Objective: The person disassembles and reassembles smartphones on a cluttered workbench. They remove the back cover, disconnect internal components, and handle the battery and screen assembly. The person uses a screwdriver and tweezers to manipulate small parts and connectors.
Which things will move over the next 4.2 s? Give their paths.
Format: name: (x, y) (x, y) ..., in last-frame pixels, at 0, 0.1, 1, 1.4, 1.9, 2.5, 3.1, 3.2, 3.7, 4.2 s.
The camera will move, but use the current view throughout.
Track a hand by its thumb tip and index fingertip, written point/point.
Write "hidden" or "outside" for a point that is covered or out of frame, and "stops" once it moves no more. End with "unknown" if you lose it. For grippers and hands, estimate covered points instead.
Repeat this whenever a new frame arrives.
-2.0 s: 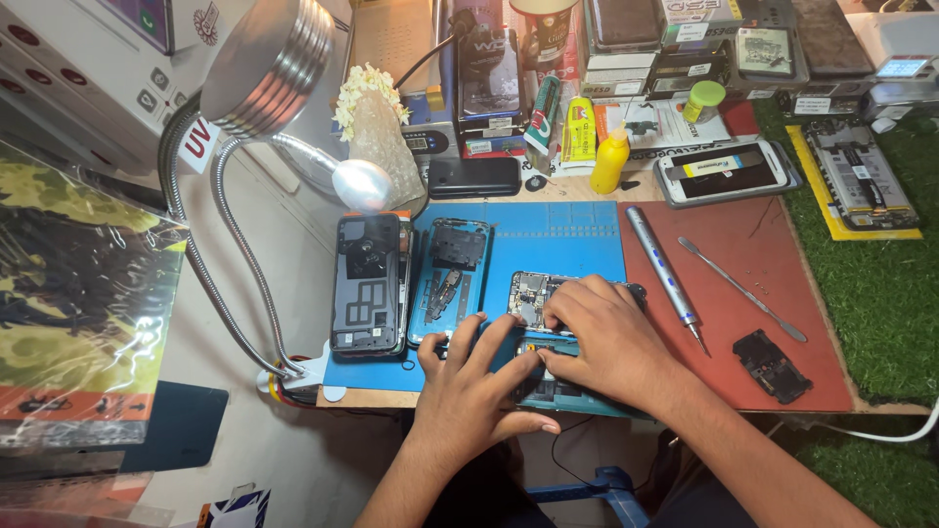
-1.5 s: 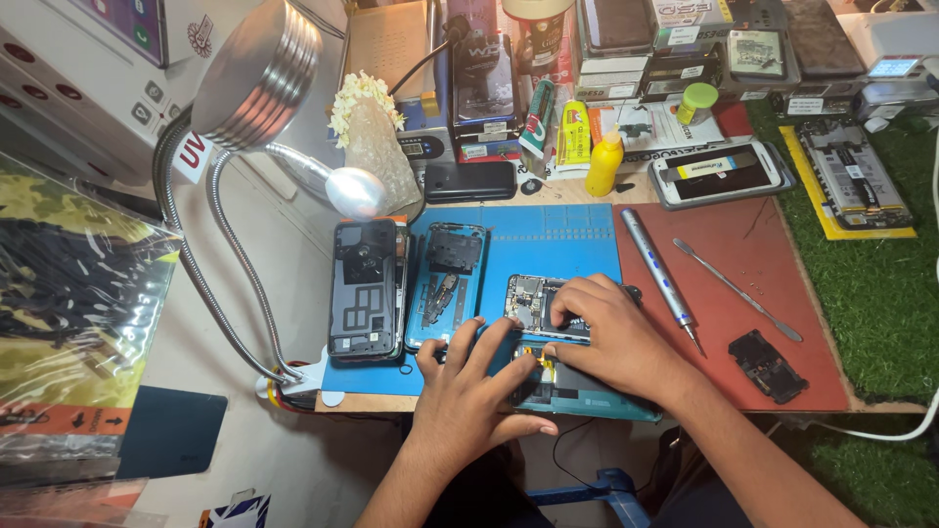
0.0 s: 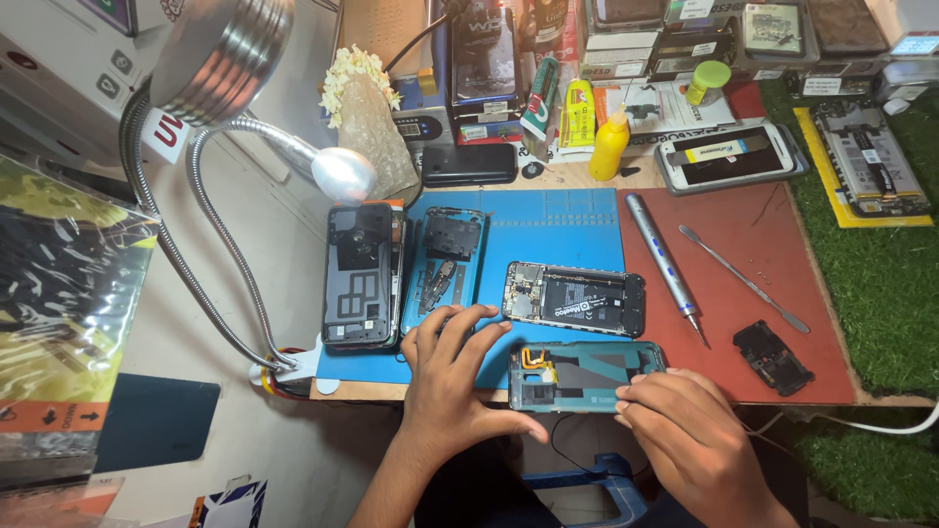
teal phone back cover: (587, 377) (590, 379) (836, 225) (814, 234) (823, 235) stops
left hand: (546, 448)/(502, 331) (544, 456)/(503, 331) (546, 445)/(506, 326) (548, 443)/(507, 327) (550, 432)/(497, 317) stops
right hand: (621, 421)/(626, 407) (627, 417)/(633, 405) (868, 278)/(883, 276) (815, 280)/(827, 282) (776, 320)/(772, 307) (771, 274)/(745, 250) (759, 277)/(753, 267) (756, 272)/(755, 265) (821, 243)/(828, 235) (846, 233)/(849, 231)

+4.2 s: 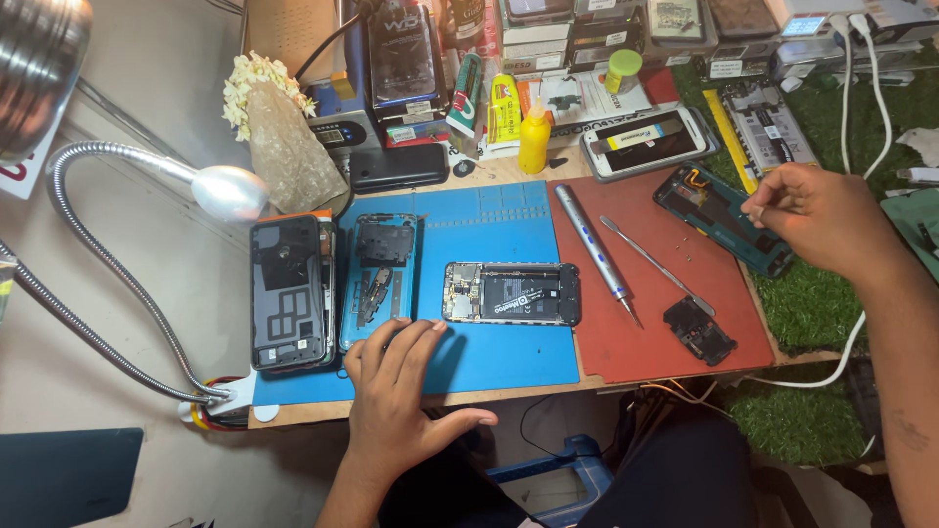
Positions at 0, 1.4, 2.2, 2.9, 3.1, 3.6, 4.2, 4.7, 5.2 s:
right hand: (756, 209)/(759, 207) (679, 248)/(684, 246) (757, 215)/(762, 212) (695, 265)/(694, 255) (689, 266)/(695, 261) (745, 228)/(753, 226) (772, 218)/(776, 220) (692, 262)/(703, 247) (500, 344)/(509, 277)

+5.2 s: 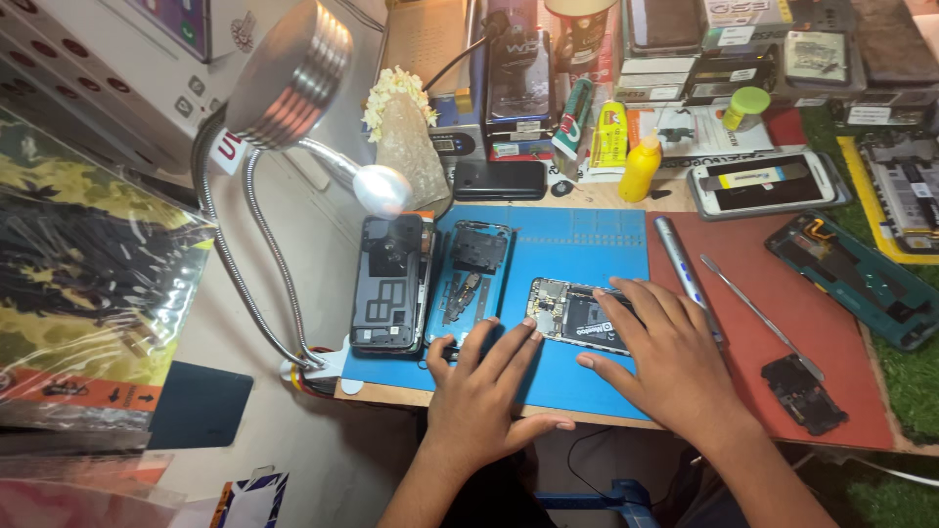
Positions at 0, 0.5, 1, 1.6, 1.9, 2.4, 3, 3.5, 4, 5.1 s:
left hand: (572, 433)/(529, 339) (573, 434)/(540, 340) (574, 437)/(539, 343) (573, 432)/(543, 342) (572, 433)/(544, 346) (575, 440)/(537, 337) (575, 438)/(533, 338) (574, 425)/(529, 330) (585, 393)/(544, 317) (580, 386)/(515, 303)
right hand: (585, 360)/(603, 295) (585, 362)/(599, 305) (587, 365)/(599, 307) (586, 363)/(597, 307) (587, 364)/(598, 306) (586, 366)/(597, 308) (562, 356)/(560, 339) (567, 359)/(569, 336) (597, 359)/(609, 320) (574, 358)/(583, 340)

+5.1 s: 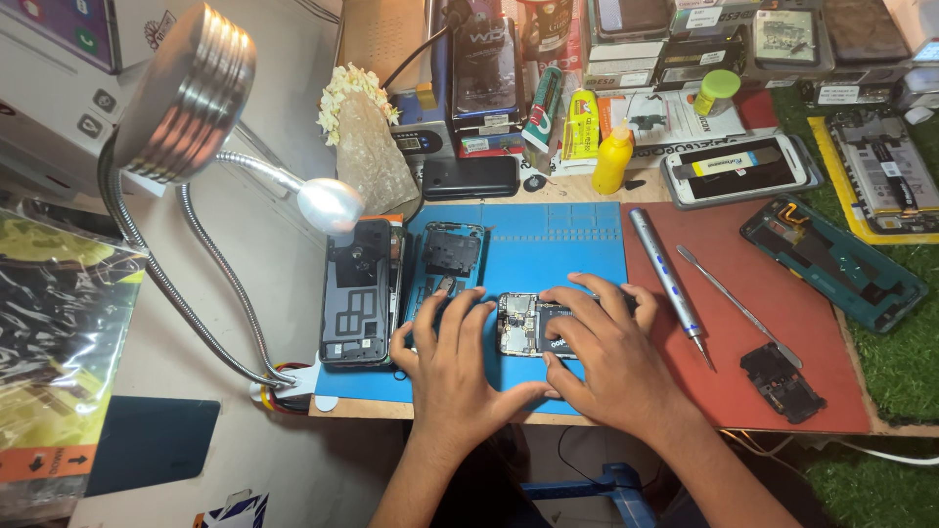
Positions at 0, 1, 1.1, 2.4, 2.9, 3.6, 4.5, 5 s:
left hand: (555, 389)/(484, 307) (556, 389)/(494, 327) (558, 389)/(494, 327) (560, 386)/(507, 313) (560, 387)/(494, 312) (560, 385)/(497, 318) (560, 385)/(506, 324) (562, 388)/(492, 311)
right hand: (549, 360)/(556, 341) (548, 361)/(544, 341) (547, 359)/(541, 335) (547, 357)/(545, 326) stops

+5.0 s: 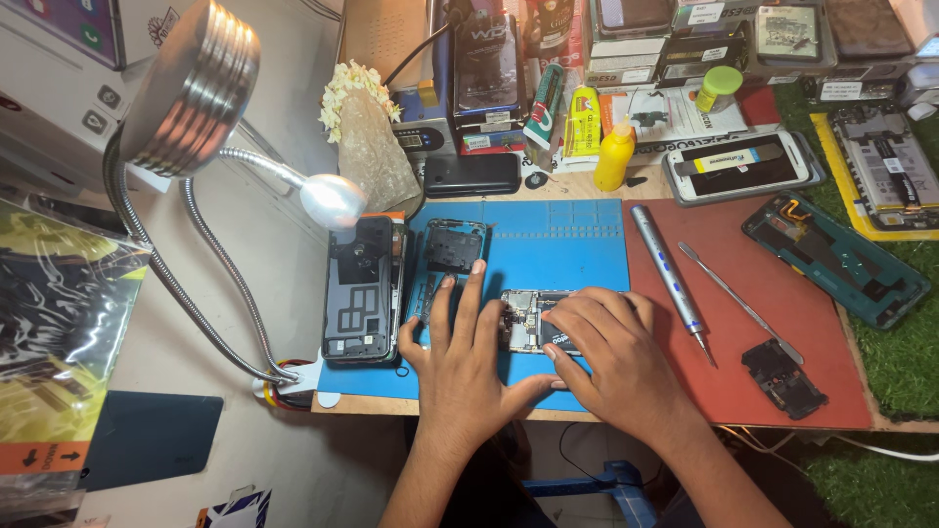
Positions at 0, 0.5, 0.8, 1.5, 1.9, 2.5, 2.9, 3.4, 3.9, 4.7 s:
right hand: (548, 352)/(552, 317) (548, 353)/(550, 317) (547, 351)/(551, 316) (546, 352)/(550, 317) (533, 330)/(530, 300) (524, 310)/(522, 300) (522, 317)/(521, 304) (525, 332)/(519, 314) (525, 334)/(516, 312) (528, 327)/(514, 313)

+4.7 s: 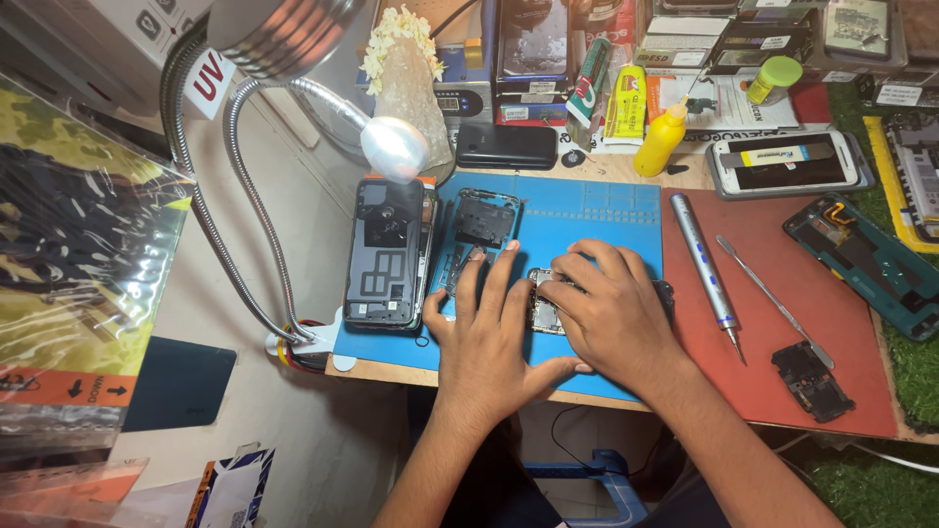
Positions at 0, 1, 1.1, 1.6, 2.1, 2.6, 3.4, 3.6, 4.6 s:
left hand: (590, 370)/(523, 283) (590, 372)/(523, 281) (591, 372)/(521, 283) (589, 370)/(532, 291) (590, 371)/(535, 292) (592, 371)/(535, 290) (597, 376)/(522, 285) (596, 378)/(516, 279) (427, 365)/(418, 351)
right hand: (558, 303)/(545, 288) (565, 301)/(541, 284) (567, 301)/(541, 285) (592, 285)/(575, 278) (582, 300)/(561, 289) (579, 305)/(557, 292) (603, 286)/(585, 268) (607, 287)/(590, 266) (608, 328)/(626, 281)

